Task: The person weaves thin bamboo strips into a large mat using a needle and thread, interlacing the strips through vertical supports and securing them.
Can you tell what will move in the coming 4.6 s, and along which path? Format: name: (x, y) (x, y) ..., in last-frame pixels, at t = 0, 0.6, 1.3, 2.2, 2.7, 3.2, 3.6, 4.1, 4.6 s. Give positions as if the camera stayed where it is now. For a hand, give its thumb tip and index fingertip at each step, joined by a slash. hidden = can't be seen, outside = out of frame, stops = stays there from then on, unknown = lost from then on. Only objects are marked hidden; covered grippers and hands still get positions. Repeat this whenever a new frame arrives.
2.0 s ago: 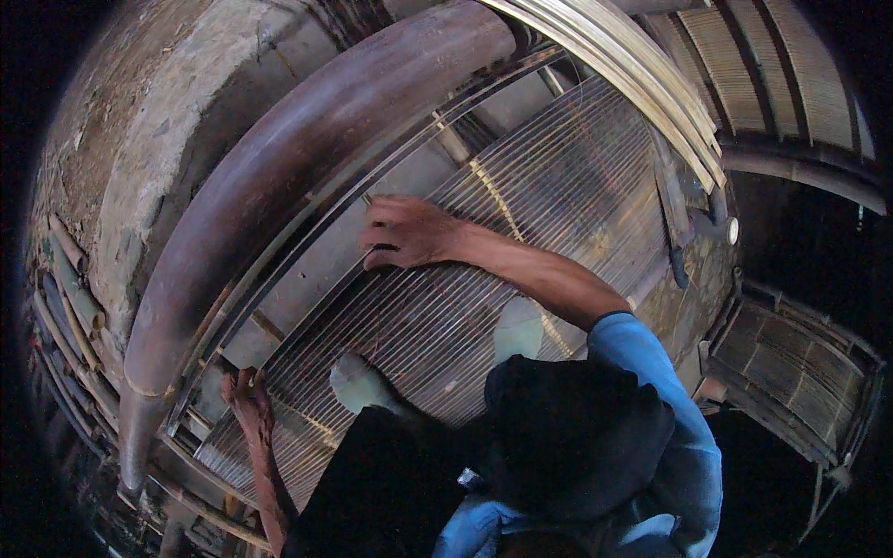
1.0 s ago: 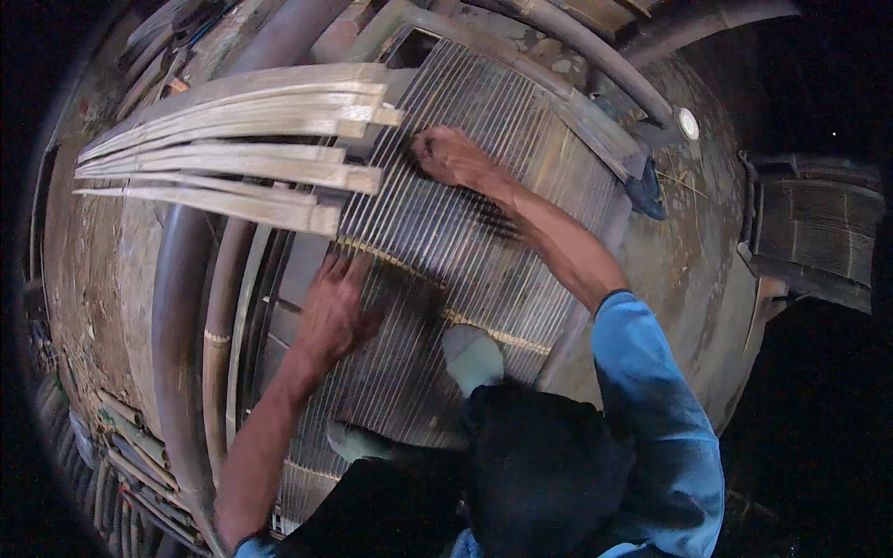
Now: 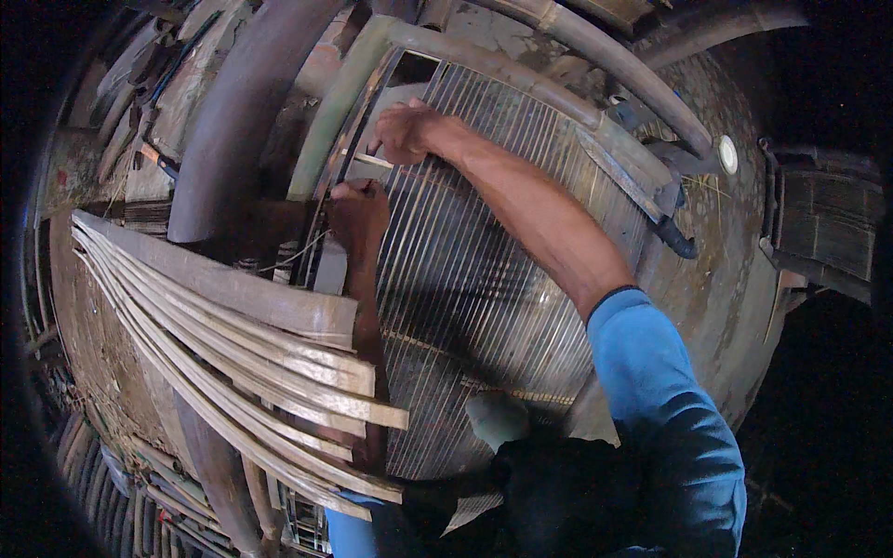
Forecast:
thin orange binding thread: (391, 166) (404, 169) (469, 206) (457, 191) (410, 170) (407, 194) hidden hidden hidden
thin orange binding thread: (349, 468) (349, 468) (349, 468) (349, 468) (349, 468) (349, 468) (349, 468) (349, 468) (355, 448)
left hand: (374, 184)/(363, 194) (359, 186)/(362, 186) (348, 229)/(343, 242) (377, 175)/(376, 166) (388, 185)/(390, 190) (388, 189)/(383, 193) (367, 317)/(366, 290) (321, 539)/(312, 531) (348, 445)/(325, 438)
right hand: (393, 151)/(376, 150) (426, 158)/(430, 159) (702, 196)/(657, 209) (556, 210)/(565, 182) (427, 132)/(429, 165) (409, 211)/(454, 228) (506, 325)/(499, 299) (356, 394)/(344, 402) (344, 397)/(337, 399)

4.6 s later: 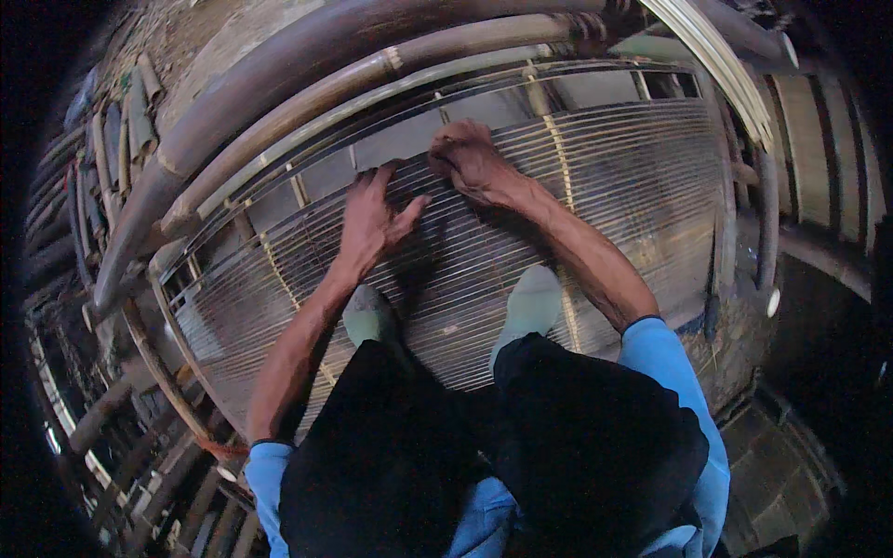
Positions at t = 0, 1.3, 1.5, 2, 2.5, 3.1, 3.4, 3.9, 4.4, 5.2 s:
thin orange binding thread: (453, 188) (378, 252) (401, 223) (421, 150) (460, 129) (427, 181) (424, 209) (404, 246) (446, 180) (446, 180)
left hand: (412, 194)/(395, 170) (315, 291)/(319, 297) (331, 294)/(336, 300) (349, 185)/(343, 184) (441, 141)/(439, 138) (408, 249)/(411, 259) (391, 250)/(399, 268) (393, 262)/(394, 294) (286, 240)/(275, 238) (291, 248)/(295, 253)
right hand: (446, 165)/(441, 159) (440, 250)/(439, 236) (457, 203)/(454, 191) (479, 129)/(475, 121) (481, 132)/(480, 133) (490, 114)/(498, 118) (478, 141)/(495, 133) (424, 239)/(438, 212) (511, 287)/(526, 270) (340, 204)/(348, 182)

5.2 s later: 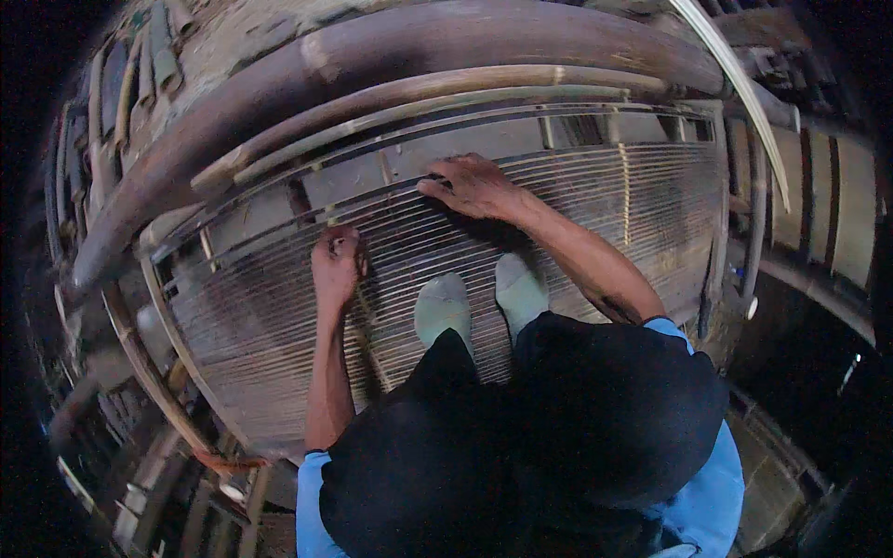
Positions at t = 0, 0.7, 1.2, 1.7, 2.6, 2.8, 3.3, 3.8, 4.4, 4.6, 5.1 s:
thin orange binding thread: hidden (387, 239) (387, 239) (393, 188) (413, 200) (404, 200) (409, 189) (391, 202) (366, 234) (354, 268) hidden
left hand: (352, 230)/(351, 236) (145, 387)/(162, 376) (322, 208)/(324, 186) (382, 181)/(378, 167) (396, 177)/(396, 167) (387, 176)/(385, 167) (405, 189)/(398, 146) (349, 238)/(337, 210) (322, 274)/(320, 259) (327, 278)/(321, 268) (265, 282)/(262, 271)
right hand: (427, 188)/(432, 167) (418, 181)/(426, 177) (395, 171)/(390, 157) (407, 183)/(409, 166) (418, 173)/(419, 159) (410, 177)/(412, 170) (423, 193)/(422, 186) (418, 169)/(425, 157) (384, 191)/(394, 165) (356, 261)/(364, 237) (384, 336)/(397, 314)

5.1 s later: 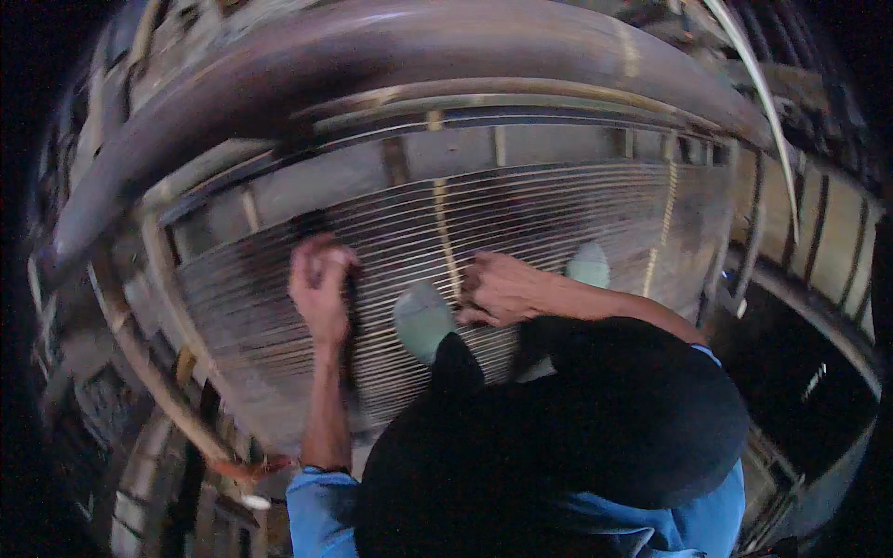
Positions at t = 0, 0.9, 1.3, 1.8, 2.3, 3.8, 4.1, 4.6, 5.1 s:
long dark bamboo slat: (495, 121) (495, 121) (495, 121) (495, 121) (495, 121) (495, 121) (421, 126) (391, 147) (451, 153)
thin orange binding thread: hidden (265, 262) (253, 284) (241, 237) (257, 221) (240, 272) hidden hidden hidden
left hand: (334, 256)/(327, 243) (253, 260)/(247, 261) (209, 371)/(219, 368) (174, 268)/(171, 244) (232, 217)/(230, 196) (170, 354)/(188, 362) (194, 333)/(179, 333) (221, 214)/(191, 203) (276, 214)/(255, 191)
right hand: (467, 318)/(477, 295) (371, 221)/(358, 201) (323, 216)/(331, 201) (289, 203)/(290, 182) (268, 212)/(271, 205) (323, 195)/(315, 178) (382, 171)/(365, 144) (380, 162)/(388, 137) (448, 162)/(462, 146)

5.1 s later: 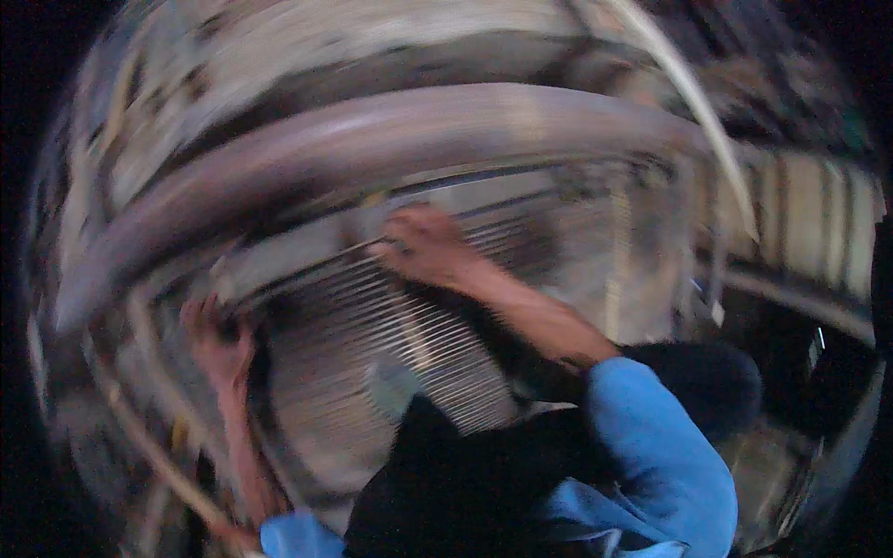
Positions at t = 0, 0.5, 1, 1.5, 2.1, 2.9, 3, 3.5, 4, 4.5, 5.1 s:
long dark bamboo slat: (384, 240) (465, 217) (437, 235) (429, 238) (368, 262) stops
thin orange binding thread: hidden hidden hidden hidden (230, 361) (204, 349) (198, 343) (228, 312) (224, 324) (221, 333) (221, 376)
left hand: (241, 312)/(219, 293) (326, 276)/(307, 281) (269, 302)/(263, 295) (300, 279)/(291, 257) (223, 376)/(201, 382) (126, 441)/(130, 428) (110, 417)/(112, 403) (213, 304)/(205, 303) (222, 337)/(205, 306) (211, 402)/(210, 396) (191, 453)/(206, 462)
right hand: (382, 249)/(393, 232) (505, 190)/(521, 200) (507, 198)/(519, 216) (484, 203)/(499, 197) (292, 297)/(296, 282) (266, 285)/(269, 272) (256, 280)/(254, 263) (226, 310)/(229, 297) (230, 326)/(229, 310) (251, 306)/(259, 297) (265, 302)/(261, 298)

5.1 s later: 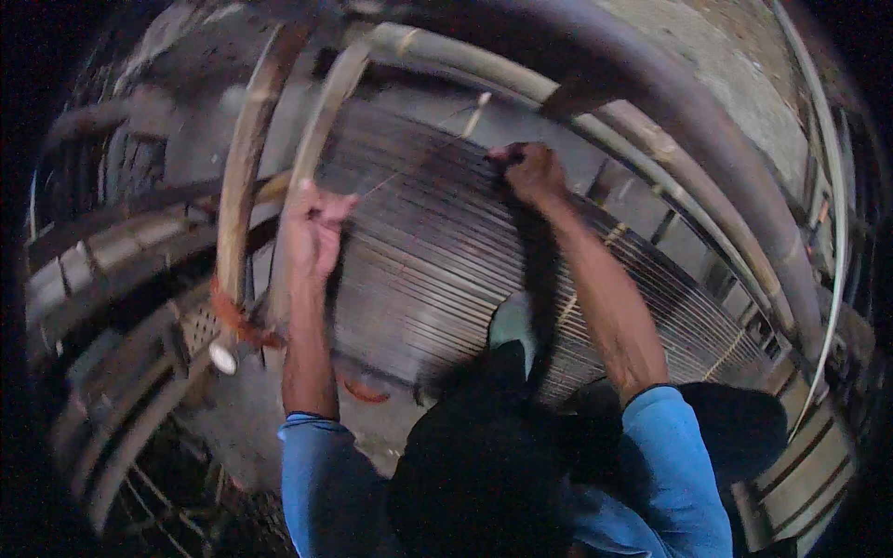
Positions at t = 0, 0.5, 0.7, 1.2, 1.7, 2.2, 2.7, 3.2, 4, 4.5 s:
bundle of orange thread: (251, 329) (256, 337) (275, 321) (299, 289) (305, 280) (312, 301) (304, 263) (463, 334) (463, 334) hidden
loose orange thread strand: hidden hidden hidden hidden (388, 313) (376, 253) (605, 108) (618, 225) (660, 294) (627, 260)
left hand: (302, 193)/(309, 214) (274, 340)/(260, 342) (295, 332)/(289, 331) (351, 299)/(339, 278) (356, 286)/(339, 267) (379, 296)/(264, 260) (366, 271)/(369, 265) (493, 209)/(489, 212) (591, 252)/(572, 255) (594, 247)/(579, 255)
right hand: (505, 160)/(499, 152) (510, 160)/(513, 140) (497, 169)/(508, 145) (379, 326)/(368, 280) (413, 305)/(403, 306) (421, 263)/(434, 280) (745, 55)/(706, 61) (776, 238)/(802, 195) (715, 325)/(722, 317) (661, 273)/(655, 266)

